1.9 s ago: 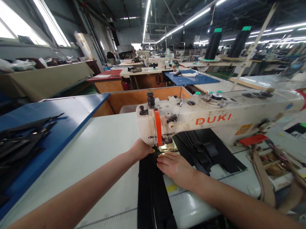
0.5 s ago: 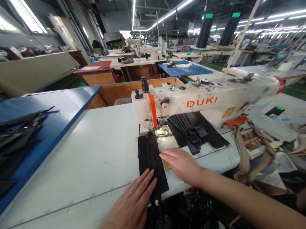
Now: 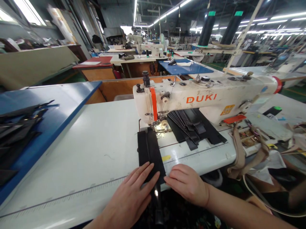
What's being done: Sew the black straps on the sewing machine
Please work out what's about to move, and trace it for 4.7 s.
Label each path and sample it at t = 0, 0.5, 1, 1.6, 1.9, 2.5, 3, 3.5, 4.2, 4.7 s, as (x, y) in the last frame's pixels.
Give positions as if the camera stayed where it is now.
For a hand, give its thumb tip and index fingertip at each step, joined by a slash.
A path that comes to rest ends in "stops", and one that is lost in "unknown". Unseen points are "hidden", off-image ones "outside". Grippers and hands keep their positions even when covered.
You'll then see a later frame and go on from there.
left hand: (145, 190)/(161, 175) (143, 191)/(161, 178) (141, 190)/(161, 178) (143, 189)/(161, 177) (146, 188)/(161, 178) (151, 192)/(162, 178) (153, 194)/(162, 178) (154, 191)/(162, 180) stops
right hand: (169, 183)/(165, 182) (169, 184)/(164, 184) (171, 184)/(164, 184) (170, 183)/(165, 183) (170, 184)/(164, 183) (176, 181)/(169, 179) (170, 175)/(161, 175) (170, 177)/(161, 174) (167, 181)/(160, 175) (167, 181)/(160, 175)

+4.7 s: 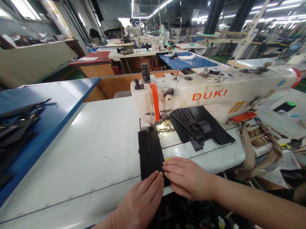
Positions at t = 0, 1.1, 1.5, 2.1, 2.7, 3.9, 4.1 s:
black zipper panel: (152, 157) (151, 158) (150, 153) (147, 133) (143, 126) outside (119, 203)
left hand: (157, 197)/(166, 184) (159, 198)/(165, 185) (153, 192)/(164, 179) (149, 151)/(159, 146) (148, 135)/(155, 131) unknown
right hand: (172, 186)/(163, 179) (175, 184)/(165, 181) (172, 178)/(165, 176) (161, 147)/(160, 147) (162, 138)/(162, 141) (132, 220)/(134, 218) (170, 150)/(163, 150)

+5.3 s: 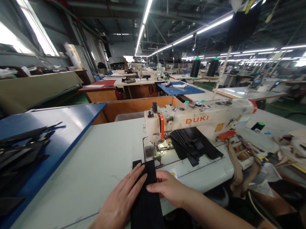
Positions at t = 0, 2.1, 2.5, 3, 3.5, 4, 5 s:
black zipper panel: (146, 200) (137, 195) (137, 197) (138, 197) (144, 196) (146, 196) (147, 191)
black fabric strap: hidden (162, 194) (154, 194) (151, 195) (157, 196) (158, 195) (157, 190)
left hand: (134, 190)/(150, 175) (133, 183)/(144, 172) (137, 185)/(146, 174) (137, 182)/(146, 173) (145, 183)/(154, 170) (145, 188)/(158, 170) (148, 185)/(158, 168)
right hand: (143, 189)/(143, 187) (171, 225)/(163, 209) outside/(157, 208) (153, 196)/(147, 182) (160, 191)/(153, 182) (160, 201)/(155, 192) (159, 203)/(155, 194)

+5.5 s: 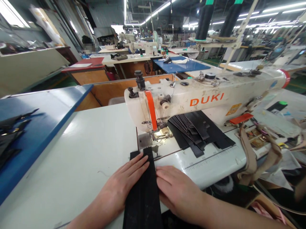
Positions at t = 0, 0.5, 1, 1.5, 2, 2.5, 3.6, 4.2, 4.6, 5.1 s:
black zipper panel: (138, 194) (139, 196) (144, 177) (145, 170) (144, 168) (147, 169) (148, 172) (149, 169) stops
black fabric strap: (152, 191) (153, 193) (157, 178) (157, 171) (157, 168) (158, 168) (157, 170) (158, 168) stops
left hand: (140, 184)/(151, 165) (136, 183)/(151, 165) (142, 165)/(155, 152) (143, 159)/(155, 147) (143, 156)/(154, 145) (147, 203)/(162, 187) (129, 220)/(162, 189) (157, 206)/(166, 194) stops
right hand: (155, 191)/(152, 183) (152, 171)/(150, 170) (157, 157)/(153, 156) (156, 152)/(153, 151) (156, 151)/(152, 150) (164, 167)/(156, 164) (180, 209)/(170, 206) (175, 205)/(170, 201) stops

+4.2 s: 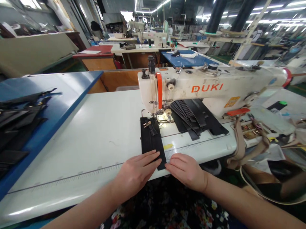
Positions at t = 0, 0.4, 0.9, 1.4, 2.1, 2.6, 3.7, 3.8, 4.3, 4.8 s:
left hand: (155, 168)/(163, 162) (154, 168)/(162, 163) (154, 169)/(162, 163) (154, 169)/(162, 163) (157, 166)/(162, 163) (148, 126)/(144, 130) (158, 172)/(164, 163) (158, 172)/(164, 164) (156, 173)/(163, 166) (155, 172)/(161, 167)

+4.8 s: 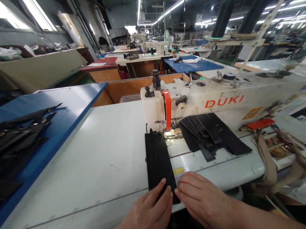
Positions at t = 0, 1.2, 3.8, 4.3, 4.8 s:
black zipper panel: (157, 164) (151, 133) outside (49, 167) hidden
black fabric strap: (165, 163) hidden (92, 217) (47, 154) hidden
left hand: (166, 207)/(173, 198) (159, 142)/(161, 140) unknown
right hand: (185, 201)/(174, 196) (170, 148)/(168, 150) (146, 179)/(145, 183) (168, 176)/(164, 172) (171, 175)/(166, 175)

